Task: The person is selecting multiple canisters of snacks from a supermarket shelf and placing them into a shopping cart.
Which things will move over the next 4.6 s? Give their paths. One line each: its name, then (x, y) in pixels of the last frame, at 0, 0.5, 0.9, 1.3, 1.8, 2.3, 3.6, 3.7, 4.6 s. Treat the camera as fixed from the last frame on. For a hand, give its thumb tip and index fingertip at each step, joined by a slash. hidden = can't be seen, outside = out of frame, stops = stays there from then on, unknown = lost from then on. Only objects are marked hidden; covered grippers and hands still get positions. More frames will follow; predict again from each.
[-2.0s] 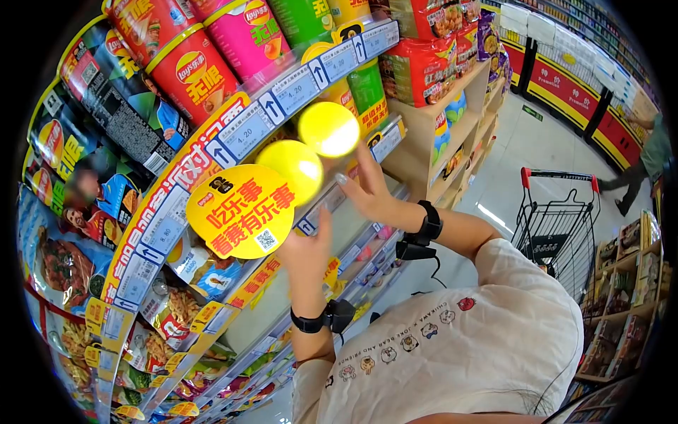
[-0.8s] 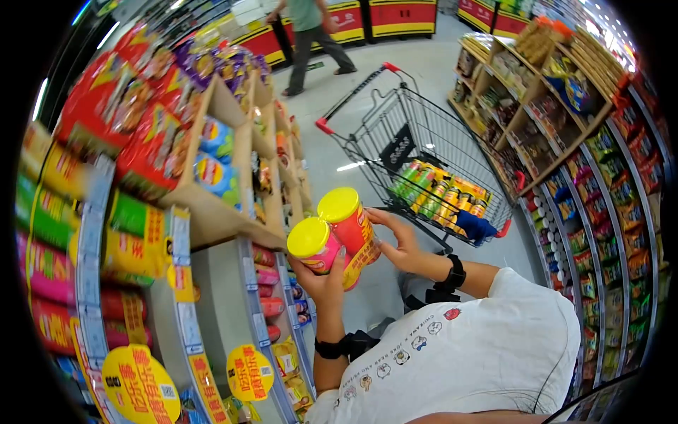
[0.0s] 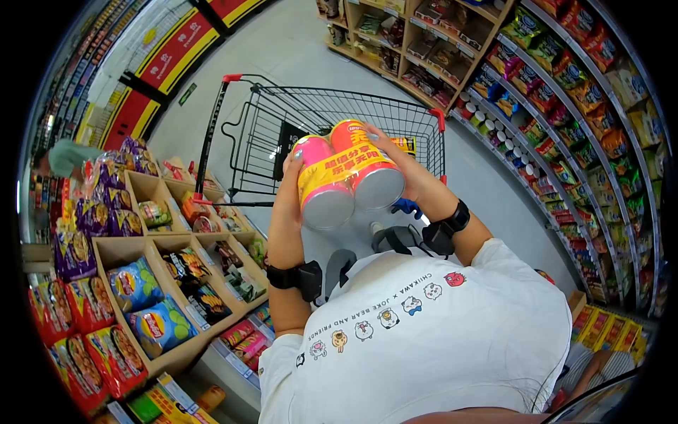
pink and red chip canister twin pack: (344, 172) (294, 171) (275, 187) (289, 186) (295, 183) (291, 192) (362, 164) (365, 164) (354, 182)
left hand: (298, 155)/(303, 150) (241, 160)/(266, 148) (236, 155)/(234, 130) (263, 140)/(277, 145) (276, 137)/(291, 140) (270, 150)/(283, 152) (353, 169)/(346, 169) (358, 167)/(350, 166) (321, 223)/(320, 212)
right hand: (372, 136)/(364, 128) (322, 142)/(298, 148) (290, 168)/(272, 184) (295, 172)/(271, 188) (299, 179)/(280, 189) (296, 183)/(277, 193) (368, 161)/(372, 162) (369, 164)/(376, 163) (323, 174)/(321, 168)

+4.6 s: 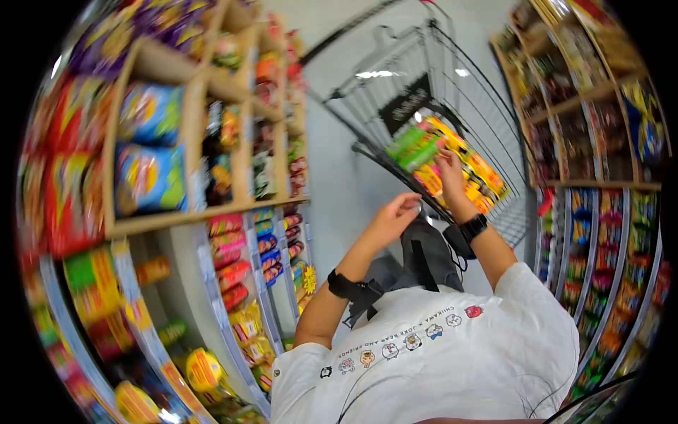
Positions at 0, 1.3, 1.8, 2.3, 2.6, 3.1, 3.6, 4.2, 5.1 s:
yellow and green chip canister twin pack: (93, 284) (83, 304) (107, 333) (207, 375) (254, 376) (465, 272) (554, 161) (494, 164) (459, 141)
left hand: (413, 212)/(417, 198) (112, 308)/(96, 321) (124, 344)/(108, 356) (204, 382)/(181, 354) (239, 380)/(192, 349) (446, 266)/(411, 183) (498, 128)/(502, 122) (454, 132)/(483, 137) (445, 112)/(474, 120)
right hand: (437, 159)/(438, 151) (100, 290)/(79, 262) (142, 316)/(123, 309) (222, 350)/(200, 318) (282, 342)/(262, 341) (487, 253)/(481, 204) (569, 213)/(584, 162) (458, 245)/(525, 182) (455, 197)/(498, 117)

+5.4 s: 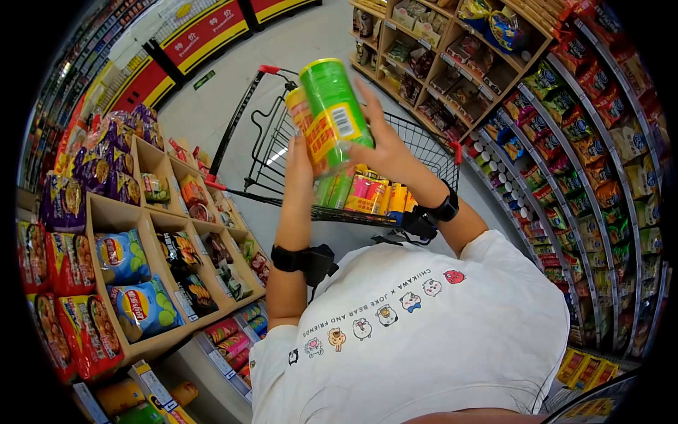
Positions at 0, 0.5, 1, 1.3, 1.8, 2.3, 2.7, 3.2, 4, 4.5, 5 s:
yellow and green chip canister twin pack: (328, 119) (338, 135) (329, 147) (325, 161) (368, 175) (412, 178) (406, 190) (405, 204) stops
yellow and green chip canister twin pack: (129, 406) (129, 406) (129, 406) (129, 406) (129, 406) (129, 406) (129, 406) (129, 406) (129, 406) (138, 418) outside
left hand: (299, 130)/(312, 122) (285, 129)/(295, 126) (279, 138)/(292, 134) (276, 151)/(290, 143) (341, 179)/(339, 168) (405, 187)/(398, 181) (396, 195)/(389, 195) (314, 284)/(310, 277) outside outside outside
right hand: (346, 143)/(355, 83) (374, 108)/(344, 116) (368, 120)/(336, 130) (363, 128)/(329, 141) (394, 165)/(382, 167) (415, 190)/(416, 189) (404, 207)/(412, 204) (337, 242)/(332, 228) (139, 419)/(111, 398) (128, 421)/(104, 398) outside/(129, 416)

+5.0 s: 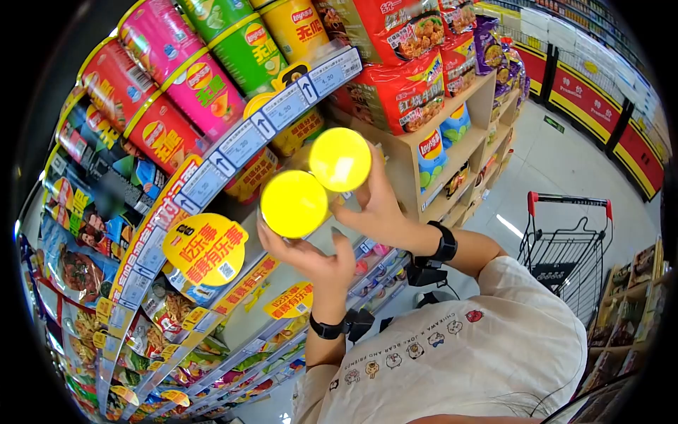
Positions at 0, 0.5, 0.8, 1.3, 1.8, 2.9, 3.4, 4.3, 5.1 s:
yellow and green chip canister twin pack: (317, 182) (428, 278) (522, 295) (608, 298) (609, 285) (605, 280) (601, 287) (574, 323) (549, 355)
left hand: (330, 230)/(265, 217) (404, 293)/(389, 244) (515, 282)/(521, 253) unknown
right hand: (334, 206)/(349, 139) (454, 298)/(490, 242) (561, 306)/(544, 296) (628, 310)/(624, 298) (627, 302)/(621, 284) (624, 295)/(617, 280) (620, 302)/(614, 287) (588, 343)/(585, 332) (563, 364)/(558, 360)

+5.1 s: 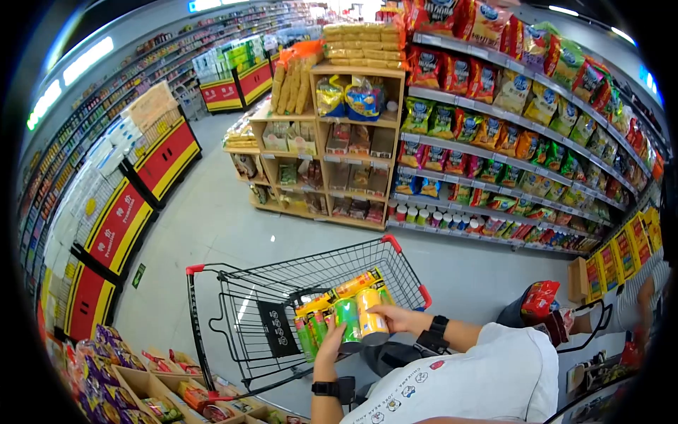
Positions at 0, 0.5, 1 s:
yellow and green chip canister twin pack: (360, 319) (367, 307) (352, 284)
left hand: (342, 320)/(336, 309) (358, 314)/(353, 315) (344, 290)/(338, 293)
right hand: (368, 311)/(364, 313) (369, 297)/(368, 295) (354, 281)/(357, 279)

